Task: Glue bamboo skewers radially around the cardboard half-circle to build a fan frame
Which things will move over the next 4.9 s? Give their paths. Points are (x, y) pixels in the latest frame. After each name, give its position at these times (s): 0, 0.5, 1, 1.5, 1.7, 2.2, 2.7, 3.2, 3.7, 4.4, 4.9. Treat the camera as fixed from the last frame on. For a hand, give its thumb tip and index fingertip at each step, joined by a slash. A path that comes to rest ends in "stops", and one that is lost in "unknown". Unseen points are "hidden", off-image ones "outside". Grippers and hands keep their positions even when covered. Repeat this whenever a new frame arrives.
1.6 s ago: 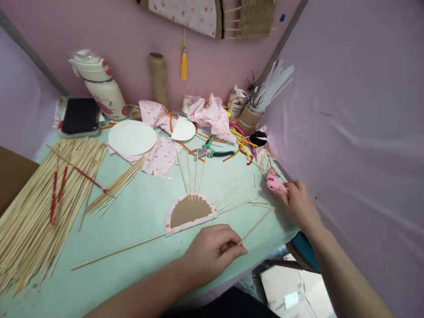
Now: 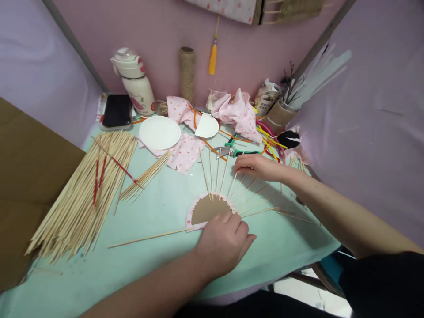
left hand: (254, 233)/(240, 235) (248, 228)/(240, 235) (243, 227)/(238, 233) (241, 227)/(237, 232) (241, 227)/(237, 232) (239, 226)/(237, 231) (239, 225)/(236, 224) (241, 224)/(229, 196) (245, 247)/(226, 208) (244, 244)/(224, 204) (243, 243)/(226, 204)
right hand: (236, 172)/(236, 176) (234, 175)/(233, 178) (232, 176)/(231, 178) (231, 176)/(230, 179) (231, 175)/(230, 178) (231, 176)/(229, 176) (249, 159)/(249, 159) (249, 156)/(250, 157) (233, 188)/(228, 186) (232, 186)/(227, 189) (229, 185)/(228, 189)

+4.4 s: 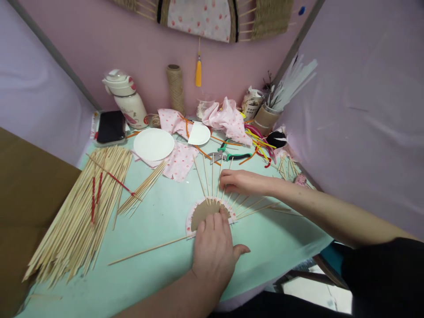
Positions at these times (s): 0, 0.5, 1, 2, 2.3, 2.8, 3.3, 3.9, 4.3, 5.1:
left hand: (245, 246)/(222, 207) (244, 245)/(224, 208) (243, 244)/(223, 207) (244, 246)/(223, 207) (245, 246)/(222, 206) (244, 246)/(222, 206) (243, 244)/(221, 206) (246, 237)/(221, 202) stops

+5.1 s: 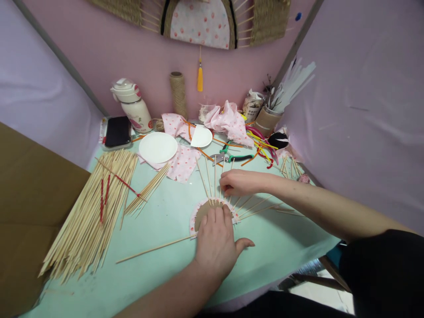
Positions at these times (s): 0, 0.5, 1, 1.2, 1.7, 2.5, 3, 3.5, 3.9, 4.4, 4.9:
left hand: (251, 240)/(225, 207) (252, 241)/(225, 207) (252, 241)/(226, 205) (254, 244)/(227, 208) (248, 233)/(226, 204) (216, 207)/(227, 206) (215, 209)/(226, 206) (216, 210)/(227, 207) (217, 210)/(226, 208) (215, 212)/(225, 210) (213, 212)/(224, 210)
right hand: (228, 193)/(228, 195) (228, 193)/(227, 194) (228, 194)/(228, 195) (228, 193)/(228, 194) (228, 193)/(228, 194) (228, 193)/(227, 193) (228, 193)/(227, 193) (229, 193)/(227, 194) (229, 195)/(228, 194) (245, 158)/(240, 157) (244, 155)/(242, 155)

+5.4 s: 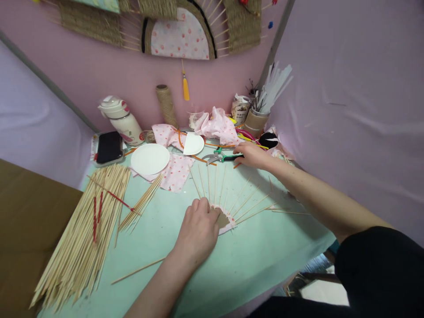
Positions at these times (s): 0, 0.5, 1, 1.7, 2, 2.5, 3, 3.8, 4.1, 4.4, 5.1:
left hand: (209, 220)/(220, 216) (206, 218)/(217, 217) (210, 219)/(221, 216) (210, 219)/(221, 217) (211, 219)/(221, 217) (212, 218)/(222, 216) (212, 218)/(221, 215) (212, 218)/(221, 215) (213, 218)/(222, 215) (213, 219)/(222, 215) (209, 204)/(212, 214)
right hand: (236, 159)/(234, 156) (232, 174)/(230, 169) (241, 199)/(240, 195) (243, 207)/(241, 202) (240, 209)/(239, 204) (239, 211)/(238, 205) (238, 212)/(237, 207) (238, 216)/(236, 210) (238, 217)/(237, 211) (238, 216)/(238, 210) (253, 171)/(252, 170)

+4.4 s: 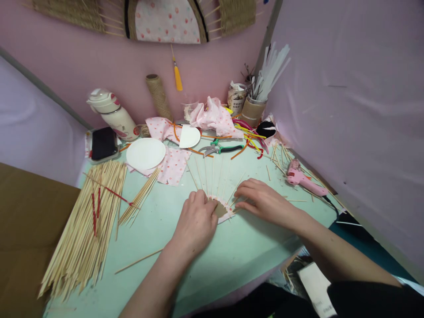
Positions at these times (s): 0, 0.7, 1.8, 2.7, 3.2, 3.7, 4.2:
left hand: (210, 209)/(219, 206) (204, 195)/(208, 204) (205, 207)/(214, 208) (204, 206)/(213, 203) (203, 206)/(214, 203) (203, 208)/(213, 206) (202, 207)/(212, 202)
right hand: (235, 205)/(235, 200) (250, 161)/(249, 160) (238, 170)/(235, 168) (221, 209)/(215, 201) (220, 209)/(214, 202) (220, 209)/(214, 203) (227, 200)/(221, 196)

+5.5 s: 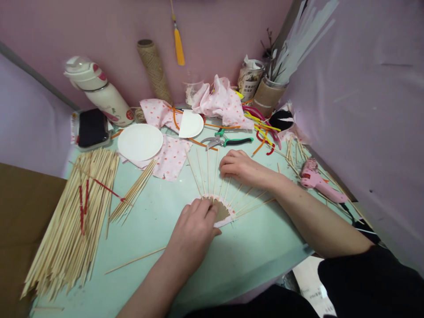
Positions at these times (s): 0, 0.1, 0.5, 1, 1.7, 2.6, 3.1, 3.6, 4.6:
right hand: (223, 174)/(224, 179) (224, 174)/(224, 179) (225, 173)/(223, 179) (224, 174)/(223, 178) (254, 142)/(246, 140) (250, 145)/(247, 144) stops

